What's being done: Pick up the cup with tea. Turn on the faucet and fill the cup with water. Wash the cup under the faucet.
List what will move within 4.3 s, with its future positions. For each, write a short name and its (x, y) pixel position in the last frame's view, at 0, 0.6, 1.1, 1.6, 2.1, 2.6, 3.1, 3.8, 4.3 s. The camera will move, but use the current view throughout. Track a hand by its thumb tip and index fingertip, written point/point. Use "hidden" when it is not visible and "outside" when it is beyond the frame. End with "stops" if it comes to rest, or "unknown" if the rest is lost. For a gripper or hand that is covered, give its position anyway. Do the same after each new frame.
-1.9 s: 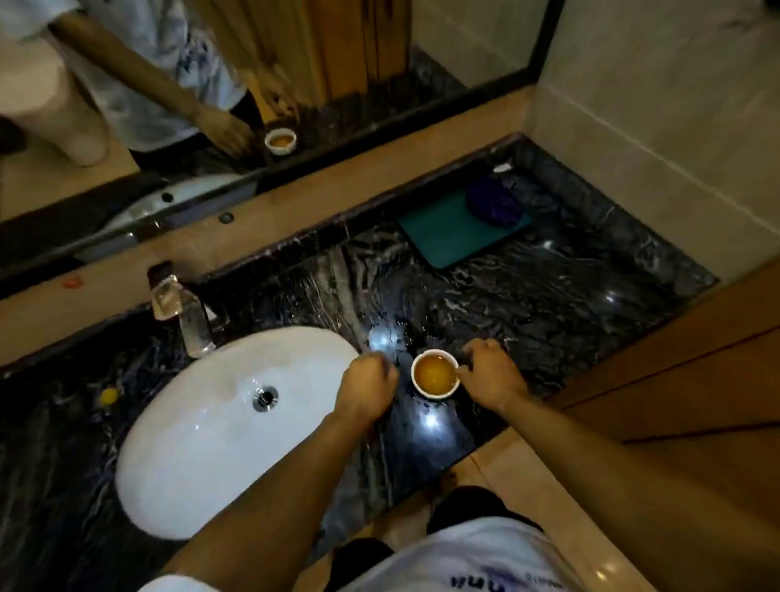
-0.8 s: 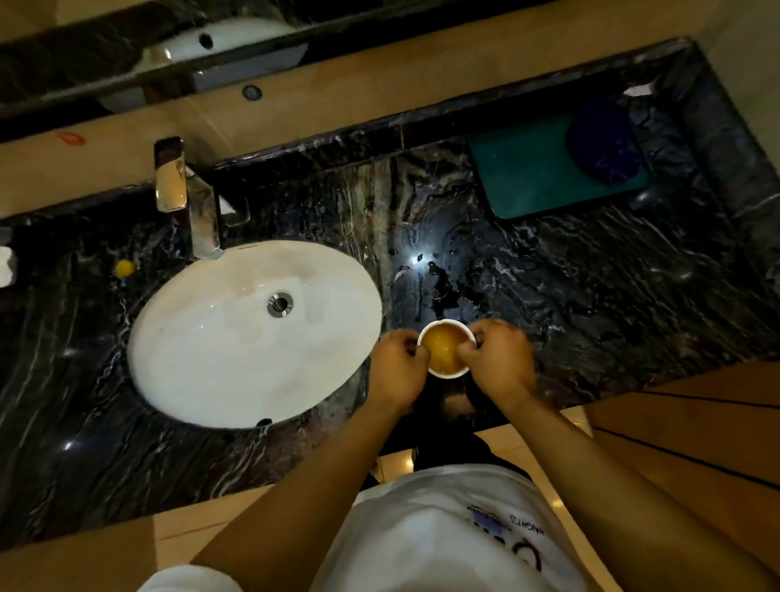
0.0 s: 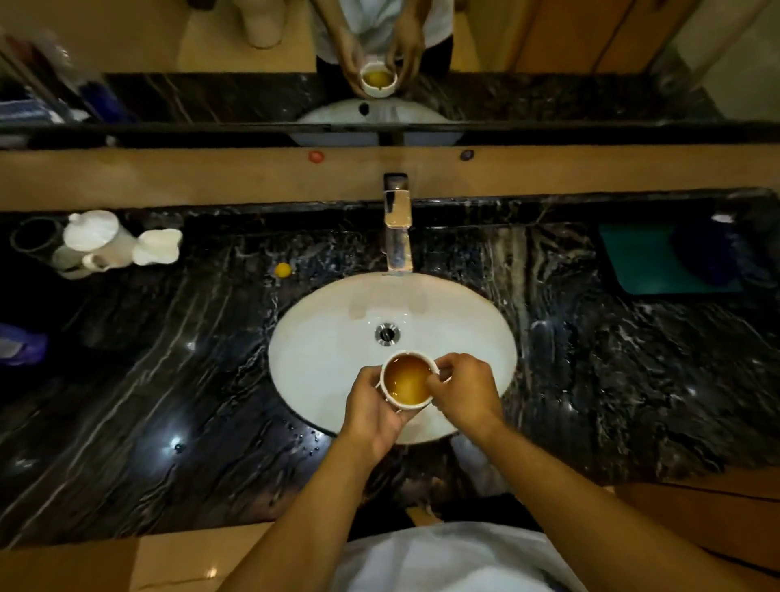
small white ceramic cup: (409, 380) (375, 323) (382, 312) (392, 300) (394, 298) (394, 294) (393, 295) (389, 300) (391, 305)
left hand: (388, 370)/(404, 368) (360, 314)/(374, 309) (370, 303)/(381, 301) (379, 293)/(390, 292) (379, 290)/(393, 290) (379, 287)/(393, 285) (388, 289)/(391, 290) (388, 320)/(388, 293) (378, 301)/(384, 292)
right hand: (428, 377)/(430, 370) (378, 207)/(403, 167) (384, 207)/(403, 165) (388, 205)/(400, 168) (389, 206)/(395, 183) (390, 203)/(395, 185) (383, 180)/(403, 164) (397, 293)/(396, 302) (394, 304)/(393, 304)

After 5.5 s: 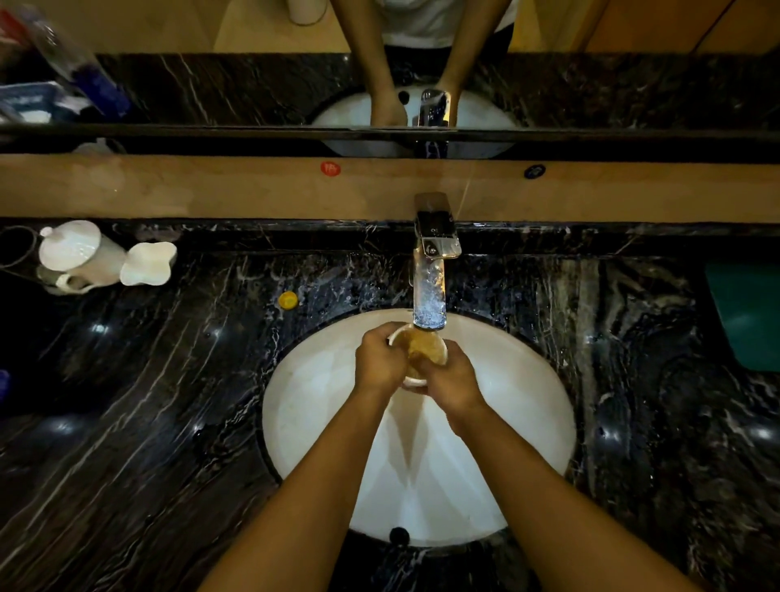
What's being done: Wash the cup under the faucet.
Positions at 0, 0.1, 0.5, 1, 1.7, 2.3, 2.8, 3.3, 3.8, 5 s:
left hand: (404, 344)/(416, 332) (406, 351)/(422, 335) (399, 343)/(405, 346) (406, 360)/(421, 338) (403, 358)/(416, 329) (406, 346)/(414, 325) (413, 368)/(421, 331) (412, 362)/(420, 336) (395, 348)/(405, 344) (398, 339)/(406, 338)
right hand: (416, 357)/(418, 348) (419, 347)/(428, 358) (430, 358)/(420, 354) (433, 338)/(433, 352) (426, 333)/(425, 349) (425, 364)/(423, 333) (427, 332)/(425, 333) (435, 344)/(425, 339) (430, 366)/(421, 341) (433, 339)/(441, 360)

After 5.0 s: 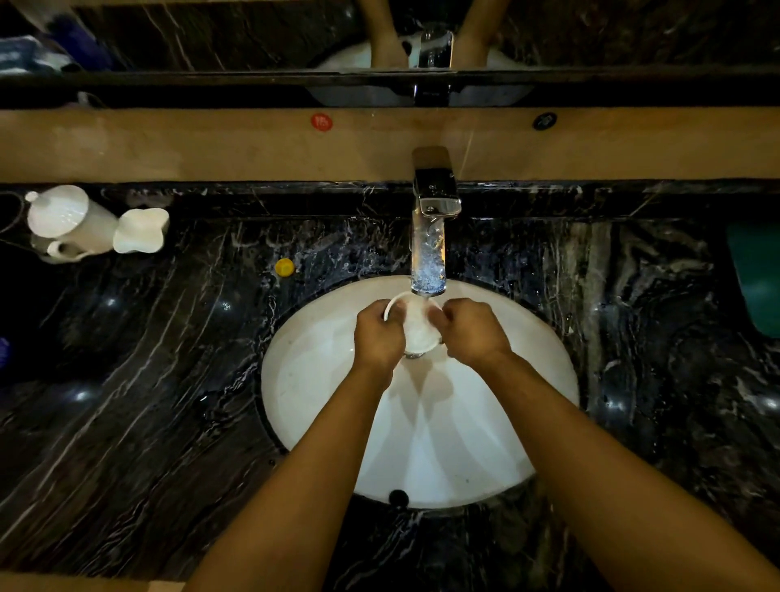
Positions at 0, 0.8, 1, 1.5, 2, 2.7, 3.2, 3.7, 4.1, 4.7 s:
small white ceramic cup: (414, 323) (416, 326) (416, 311) (412, 325) (416, 337) (412, 332) (408, 334) (422, 312) (416, 317) (429, 315)
left hand: (397, 306)/(406, 305) (406, 307)/(412, 309) (407, 319)/(404, 303) (406, 324)/(405, 309) (401, 315)/(414, 312) (402, 315)/(414, 308) (397, 321)/(399, 312) (407, 326)/(406, 311) (408, 296)/(440, 309) (420, 299)/(443, 303)
right hand: (434, 307)/(442, 328) (431, 304)/(430, 312) (438, 320)/(432, 316) (436, 320)/(428, 310) (425, 315)/(428, 327) (425, 311)/(428, 327) (428, 323)/(422, 319) (434, 318)/(437, 292) (420, 319)/(420, 296) (414, 301)/(415, 292)

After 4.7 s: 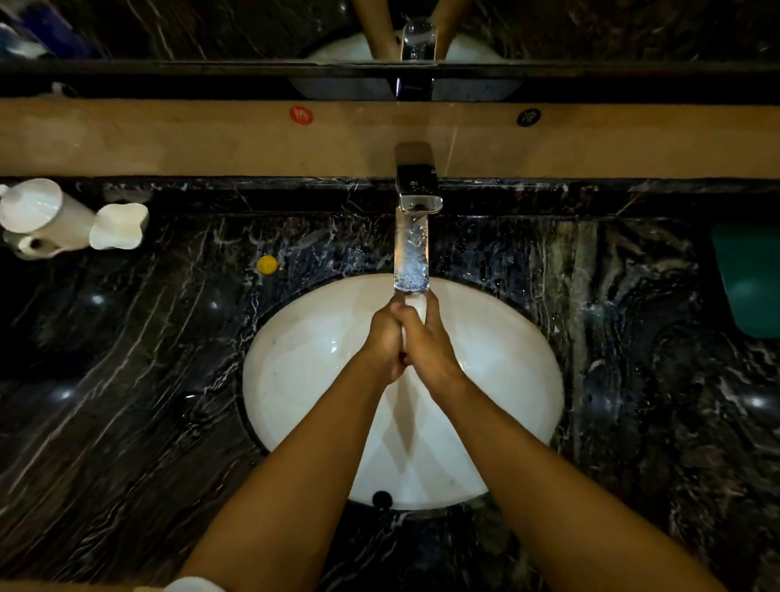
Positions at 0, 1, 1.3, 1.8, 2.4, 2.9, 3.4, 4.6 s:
small white ceramic cup: (413, 314) (403, 323) (400, 318) (394, 324) (401, 332) (403, 322) (399, 327) (403, 321)
left hand: (404, 298)/(428, 302) (413, 320)/(415, 318) (418, 328)/(404, 318) (417, 334)/(395, 320) (426, 351)/(411, 331) (416, 329)/(405, 313) (420, 333)/(404, 320) (394, 296)/(396, 309)
right hand: (397, 300)/(400, 291) (418, 292)/(398, 305) (382, 303)/(396, 297) (398, 296)/(389, 303) (411, 299)/(405, 319) (425, 296)/(409, 303) (417, 291)/(405, 296) (422, 295)/(406, 297)

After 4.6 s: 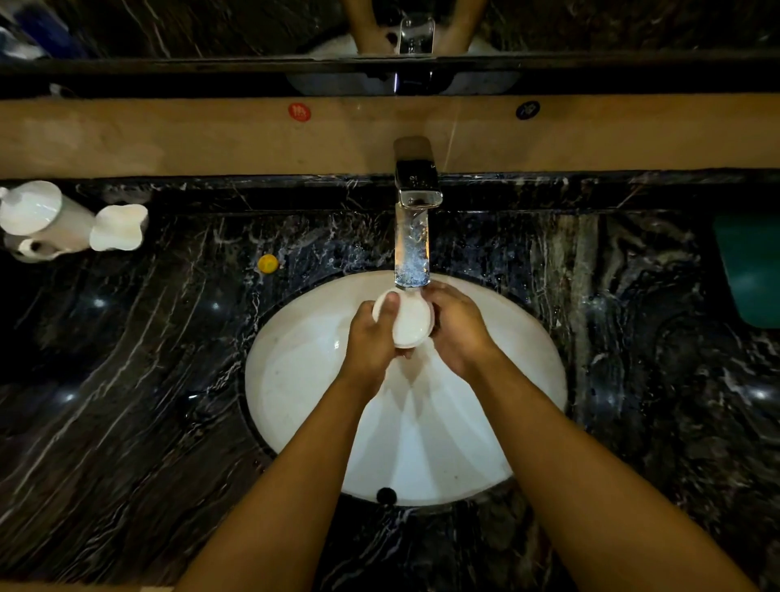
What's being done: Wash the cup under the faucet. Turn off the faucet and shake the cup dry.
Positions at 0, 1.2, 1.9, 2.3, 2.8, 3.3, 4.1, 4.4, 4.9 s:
small white ceramic cup: (405, 317) (400, 320) (402, 320) (407, 323) (401, 344) (400, 310) (400, 305) (393, 311) (381, 349)
left hand: (396, 293)/(398, 306) (367, 302)/(394, 311) (411, 310)/(403, 307) (394, 305)/(410, 312) (398, 306)/(413, 319) (393, 305)/(405, 304) (404, 307)/(396, 299) (394, 316)/(386, 306) (381, 321)/(392, 351)
right hand: (423, 291)/(408, 293) (388, 322)/(403, 303) (428, 307)/(412, 303) (408, 294)/(395, 294) (386, 306)/(377, 307) (431, 309)/(417, 301) (423, 201)/(418, 239) (461, 258)/(447, 269) (384, 381)/(388, 344)

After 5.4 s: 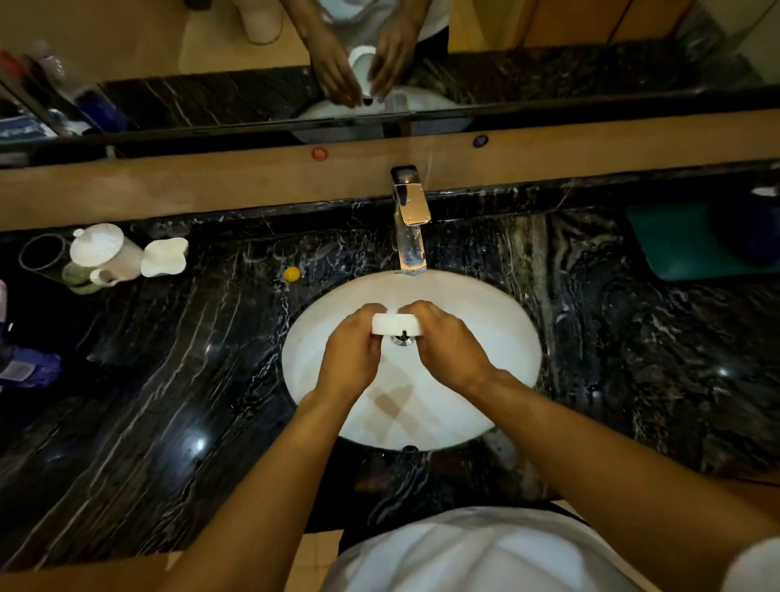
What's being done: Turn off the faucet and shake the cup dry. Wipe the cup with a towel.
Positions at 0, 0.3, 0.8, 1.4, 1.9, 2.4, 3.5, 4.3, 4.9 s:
small white ceramic cup: (396, 325) (397, 324) (408, 332) (487, 327) (658, 276) (684, 254) (477, 387) (531, 383) (552, 412)
dark purple towel: (746, 225) (746, 225) (746, 225) (746, 225) (746, 225) (733, 220) (507, 379) (582, 391) (598, 446)
left hand: (376, 326)/(382, 307) (374, 327)/(383, 313) (390, 317)/(395, 315) (490, 323)/(489, 313) (662, 274)/(652, 268) (685, 252)/(672, 244) (468, 346)/(494, 349) (530, 336)/(560, 355) (558, 357)/(576, 394)
right hand: (420, 330)/(405, 311) (421, 334)/(404, 321) (426, 341)/(425, 325) (517, 308)/(513, 328) (725, 254)/(713, 255) (716, 231)/(742, 202) (496, 379)/(491, 355) (584, 405)/(560, 366) (628, 480)/(596, 444)

